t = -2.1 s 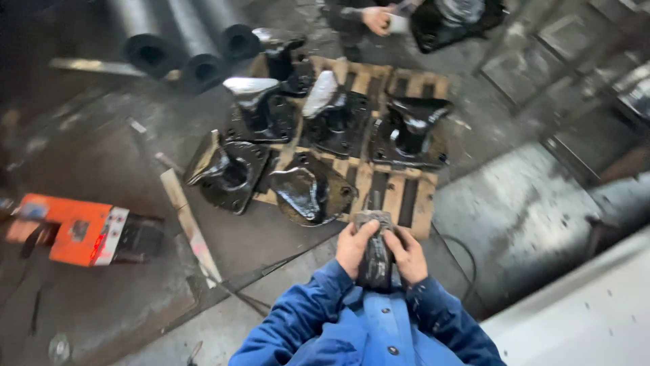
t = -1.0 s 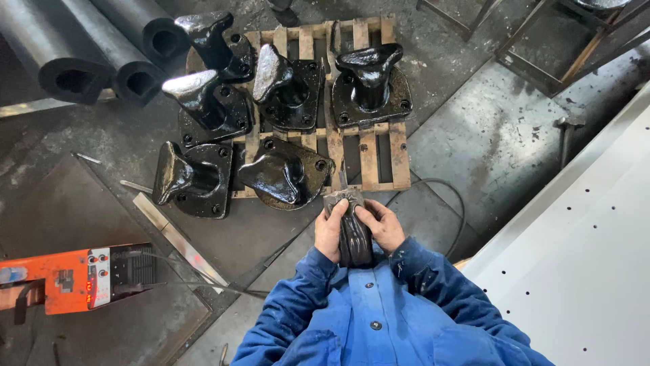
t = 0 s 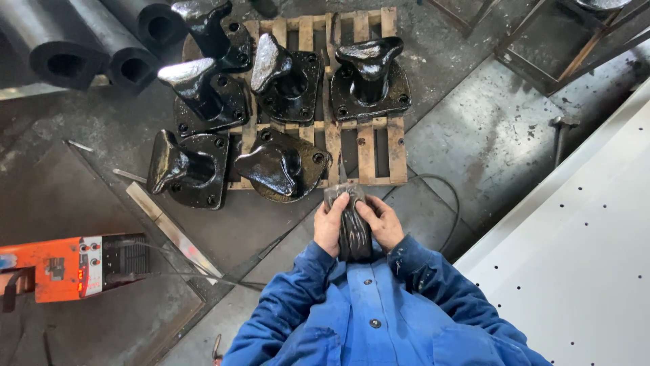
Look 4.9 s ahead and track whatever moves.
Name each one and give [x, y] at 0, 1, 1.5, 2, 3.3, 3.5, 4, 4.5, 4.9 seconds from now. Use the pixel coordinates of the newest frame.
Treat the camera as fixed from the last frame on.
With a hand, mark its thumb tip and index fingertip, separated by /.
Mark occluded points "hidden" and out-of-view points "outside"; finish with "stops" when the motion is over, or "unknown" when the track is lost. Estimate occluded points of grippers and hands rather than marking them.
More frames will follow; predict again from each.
dark plastic-wrapped tool with metal tip: [350, 223] [346, 202] [346, 203] [347, 205] [356, 199] [353, 197] [354, 203] [357, 201] [387, 199]
left hand: [342, 196]/[346, 192] [336, 179]/[339, 174] [339, 179]/[341, 175] [337, 181]/[340, 177] [352, 183]/[353, 174] [350, 182]/[350, 173] [350, 184]/[349, 176] [353, 182]/[353, 176] [385, 179]/[376, 174]
right hand: [360, 206]/[358, 196] [356, 203]/[356, 191] [357, 205]/[357, 193] [356, 205]/[358, 195] [375, 196]/[364, 188] [372, 195]/[366, 188] [368, 198]/[360, 193] [365, 199]/[364, 194] [395, 201]/[394, 192]

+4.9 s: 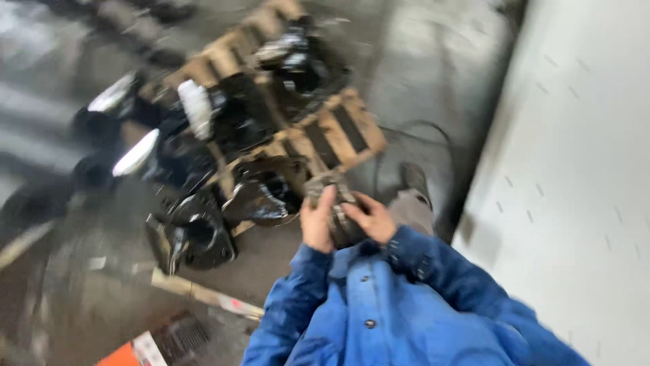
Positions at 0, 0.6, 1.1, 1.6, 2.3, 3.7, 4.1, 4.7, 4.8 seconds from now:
dark plastic-wrapped tool with metal tip: [336, 209] [351, 214] [350, 215] [336, 223] [325, 237] [347, 186] [335, 184] [325, 177] [329, 182]
left hand: [325, 193]/[318, 189] [339, 193]/[337, 186] [334, 196]/[335, 189] [316, 207]/[318, 201] [305, 219]/[310, 212] [328, 180]/[333, 179] [322, 172]/[320, 171] [326, 180]/[315, 176] [330, 183]/[319, 180]
right hand: [344, 209]/[342, 198] [363, 204]/[356, 194] [366, 205]/[358, 196] [364, 205]/[350, 204] [370, 228]/[368, 218] unknown

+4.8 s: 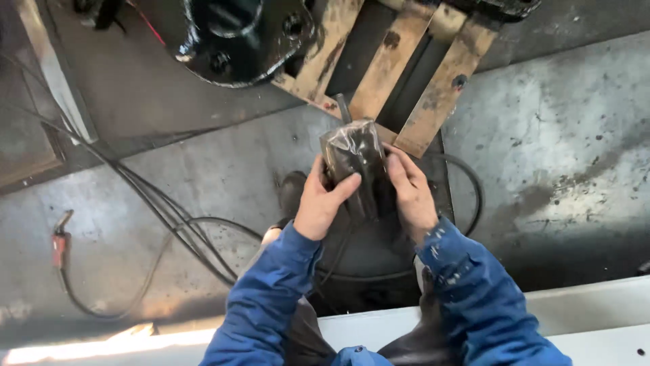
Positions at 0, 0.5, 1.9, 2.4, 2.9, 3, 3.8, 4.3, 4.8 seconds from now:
dark plastic-wrapped tool with metal tip: [357, 169] [341, 162] stops
left hand: [356, 177]/[346, 148] [340, 160]/[327, 131] [305, 134]/[341, 132] [307, 135]/[338, 129] stops
right hand: [394, 157]/[379, 145] [372, 158]/[372, 139] [352, 139]/[358, 111] stops

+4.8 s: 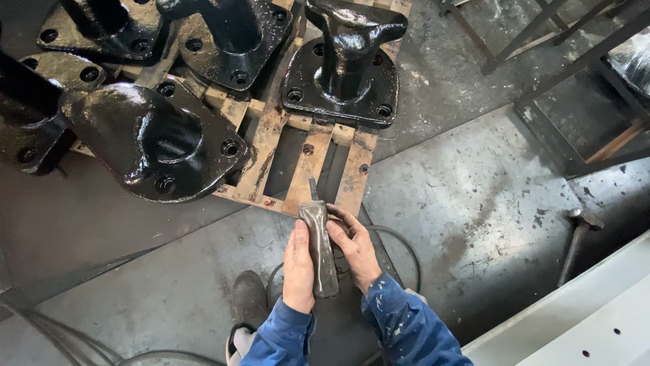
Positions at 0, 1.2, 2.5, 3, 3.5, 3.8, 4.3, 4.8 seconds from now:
dark plastic-wrapped tool with metal tip: [319, 248] [352, 247] [329, 238] [336, 224] [331, 231] [325, 225] [322, 234] [322, 225]
left hand: [297, 227]/[317, 221] [325, 228]/[333, 222] [303, 229]/[307, 215] [339, 238]/[329, 219] [309, 229]/[318, 221] [326, 230]/[313, 214] [322, 231]/[319, 217] [316, 223]/[315, 212]
right hand: [330, 225]/[327, 208] [361, 224]/[355, 212] [335, 226]/[330, 209] [355, 212]/[353, 195] [342, 220]/[335, 212] [341, 217]/[339, 208] [339, 217]/[334, 208] [333, 217]/[326, 211]

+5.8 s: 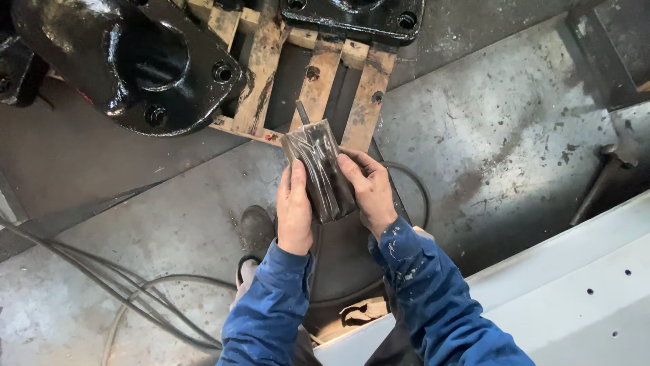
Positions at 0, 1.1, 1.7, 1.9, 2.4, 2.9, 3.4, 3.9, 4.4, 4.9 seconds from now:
dark plastic-wrapped tool with metal tip: [319, 172] [329, 181] stops
left hand: [295, 164]/[311, 155] [308, 167]/[315, 157] [310, 169]/[314, 159] [311, 170]/[314, 159] [311, 169]/[316, 160] [313, 169]/[317, 159] [328, 168]/[324, 159] [320, 168]/[332, 163] [312, 168]/[329, 160] [307, 170]/[327, 159]
right hand: [343, 159]/[335, 152] [353, 159]/[345, 153] [352, 161]/[345, 155] [352, 161]/[344, 156] [354, 160]/[345, 155] [355, 161]/[347, 155] [358, 162]/[349, 153] [346, 163]/[332, 162] [342, 165]/[340, 154] [342, 167]/[344, 151]

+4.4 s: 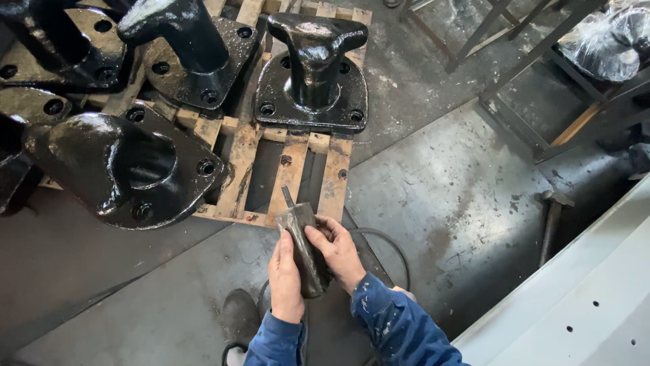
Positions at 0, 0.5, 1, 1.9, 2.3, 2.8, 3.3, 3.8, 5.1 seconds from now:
dark plastic-wrapped tool with metal tip: [304, 250] [303, 248] [305, 247] [317, 241] [316, 244] [319, 250] [322, 249] [328, 239] [262, 229]
left hand: [282, 236]/[299, 227] [278, 239]/[296, 226] [278, 238]/[296, 226] [285, 231]/[299, 218] [274, 234]/[295, 221] [283, 231]/[303, 227] [285, 230]/[303, 224] [335, 243]/[286, 217] [265, 239]/[248, 213]
right hand: [310, 230]/[308, 220] [309, 232]/[311, 218] [313, 230]/[311, 217] [325, 219]/[323, 211] [339, 216]/[332, 210] [336, 213]/[325, 211] [335, 211]/[323, 214] [343, 195]/[327, 195] [318, 104]/[328, 85]

